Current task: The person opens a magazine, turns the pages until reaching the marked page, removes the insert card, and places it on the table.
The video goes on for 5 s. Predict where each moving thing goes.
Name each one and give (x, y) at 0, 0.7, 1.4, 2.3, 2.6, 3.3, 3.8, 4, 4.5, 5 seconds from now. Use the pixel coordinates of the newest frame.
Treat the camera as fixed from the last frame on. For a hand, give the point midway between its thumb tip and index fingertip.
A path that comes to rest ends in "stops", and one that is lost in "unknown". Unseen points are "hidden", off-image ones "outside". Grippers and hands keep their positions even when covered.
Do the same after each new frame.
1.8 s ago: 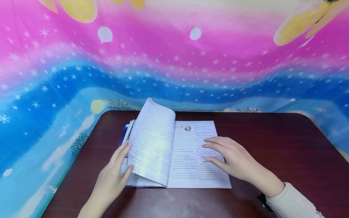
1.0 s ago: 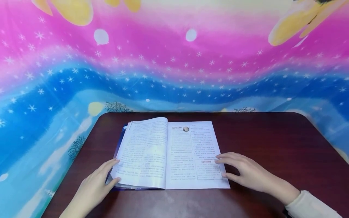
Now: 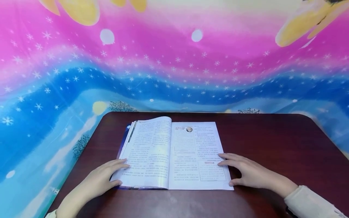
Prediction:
left hand: (127, 176) (126, 175) (126, 175) (137, 166) (150, 162) (180, 156) (178, 155) (177, 154) (166, 152) (144, 153)
right hand: (226, 176) (224, 172) (219, 160) (201, 146) (195, 145) (183, 145) (182, 145) (184, 144) (198, 146) (210, 149)

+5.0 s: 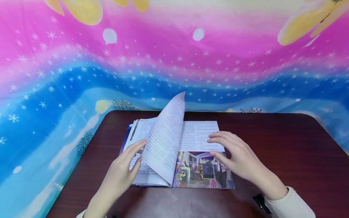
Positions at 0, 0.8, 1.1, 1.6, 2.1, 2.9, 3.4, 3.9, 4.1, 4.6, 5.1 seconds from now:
left hand: (145, 151) (125, 161) (121, 166) (123, 172) (124, 175) (127, 174) (126, 173) (131, 164) (140, 161) (169, 159) (187, 155)
right hand: (211, 148) (224, 159) (226, 164) (229, 173) (226, 174) (225, 168) (220, 158) (214, 153) (210, 151) (201, 146) (191, 145)

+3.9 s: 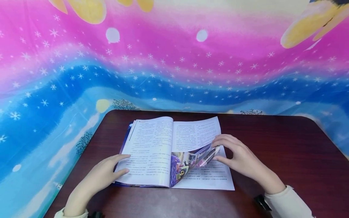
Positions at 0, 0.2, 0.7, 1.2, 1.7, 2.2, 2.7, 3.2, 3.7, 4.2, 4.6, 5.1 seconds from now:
left hand: (131, 164) (141, 161) (170, 159) (188, 156) (187, 154) (176, 146) (161, 146) (135, 153) (127, 163) (125, 169) (126, 172) (127, 174)
right hand: (215, 154) (211, 152) (202, 147) (193, 146) (191, 147) (196, 145) (208, 144) (220, 152) (228, 163) (229, 167) (228, 171) (228, 177)

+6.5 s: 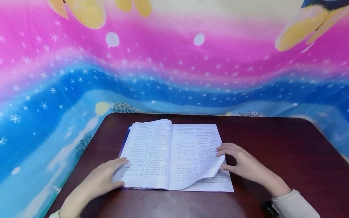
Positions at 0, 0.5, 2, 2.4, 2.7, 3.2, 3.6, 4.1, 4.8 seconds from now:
left hand: (128, 173) (147, 165) (196, 161) (187, 154) (184, 153) (159, 152) (144, 153) (134, 159) (125, 167)
right hand: (221, 164) (217, 158) (206, 151) (211, 147) (213, 147) (216, 150) (218, 154) (223, 162) (227, 174)

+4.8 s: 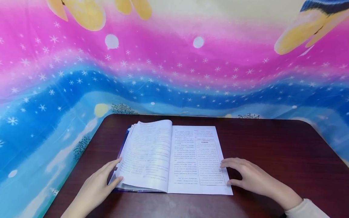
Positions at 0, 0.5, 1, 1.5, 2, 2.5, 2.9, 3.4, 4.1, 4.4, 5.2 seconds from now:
left hand: (124, 169) (121, 173) (126, 174) (127, 176) (127, 177) (128, 177) (132, 175) (152, 170) (175, 160) (176, 161) (162, 158)
right hand: (226, 176) (225, 179) (224, 178) (223, 175) (220, 167) (215, 160) (208, 155) (197, 152) (180, 151) (178, 152) (186, 151)

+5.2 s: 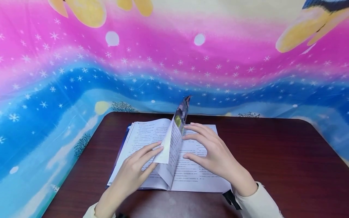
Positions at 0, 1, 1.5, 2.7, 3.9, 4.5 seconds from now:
left hand: (162, 156) (129, 158) (125, 166) (124, 176) (124, 178) (140, 168)
right hand: (186, 149) (210, 163) (222, 171) (227, 181) (223, 171) (213, 159)

